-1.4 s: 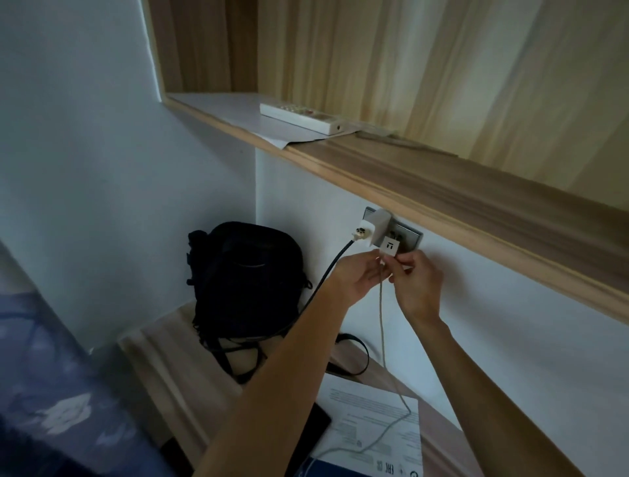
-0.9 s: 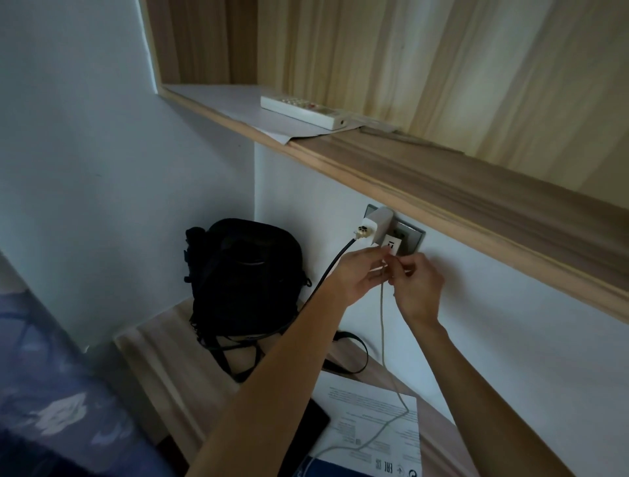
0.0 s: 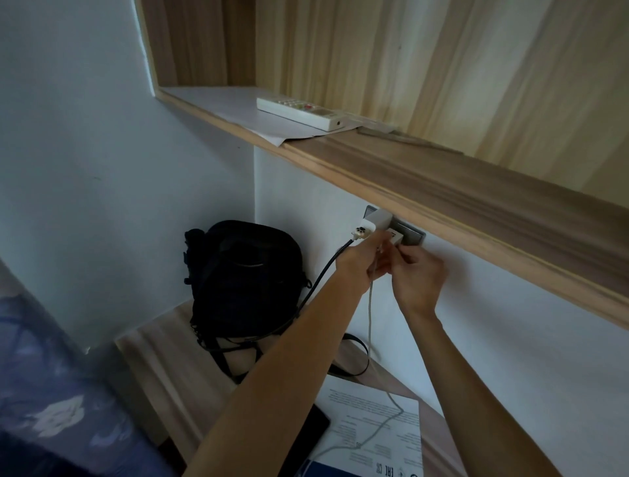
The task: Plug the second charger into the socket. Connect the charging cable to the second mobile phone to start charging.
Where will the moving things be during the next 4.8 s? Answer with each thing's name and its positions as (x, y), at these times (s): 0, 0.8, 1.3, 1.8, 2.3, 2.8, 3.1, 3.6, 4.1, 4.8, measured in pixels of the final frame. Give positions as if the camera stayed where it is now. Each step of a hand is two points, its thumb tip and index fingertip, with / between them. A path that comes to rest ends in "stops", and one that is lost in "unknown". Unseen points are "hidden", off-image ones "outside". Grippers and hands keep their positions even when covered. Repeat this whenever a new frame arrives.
white charging cable: (389, 394) (401, 393) (398, 386) (398, 384) (399, 394) (400, 397) (400, 397) (396, 414) (361, 435) (367, 458)
left hand: (393, 235)/(390, 243) (392, 227)/(387, 250) (395, 231)/(387, 251) (399, 234)/(388, 250) (387, 225)/(391, 248) (378, 224)/(387, 242) (383, 237)/(391, 256) (357, 349)/(357, 355) outside outside
right hand: (391, 243)/(388, 261) (394, 244)/(389, 256) (398, 240)/(393, 250) (397, 249)/(390, 257) (399, 253)/(393, 258) (400, 266)/(392, 270) (404, 289)/(395, 295) (408, 388)/(398, 400) outside outside

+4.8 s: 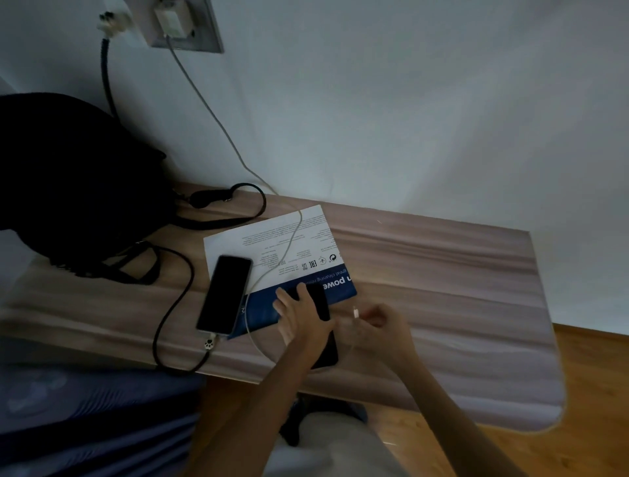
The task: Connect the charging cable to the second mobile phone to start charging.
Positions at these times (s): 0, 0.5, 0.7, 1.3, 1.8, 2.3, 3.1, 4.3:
black smartphone: (319, 326) (312, 314) (310, 313) (302, 310) (297, 305) (293, 305) (288, 304) (301, 321)
left hand: (339, 320)/(303, 292) (325, 287)/(296, 278) (324, 284)/(295, 276) (316, 282)/(281, 275) (315, 281)/(278, 269) (318, 289)/(266, 268) (321, 292)/(270, 268) (309, 309)/(292, 290)
right hand: (352, 321)/(359, 321) (334, 349)/(329, 357) (324, 339)/(320, 344) (323, 339)/(319, 342) (319, 336)/(316, 342) (311, 342)/(322, 361) (304, 341)/(310, 359) (312, 351)/(315, 334)

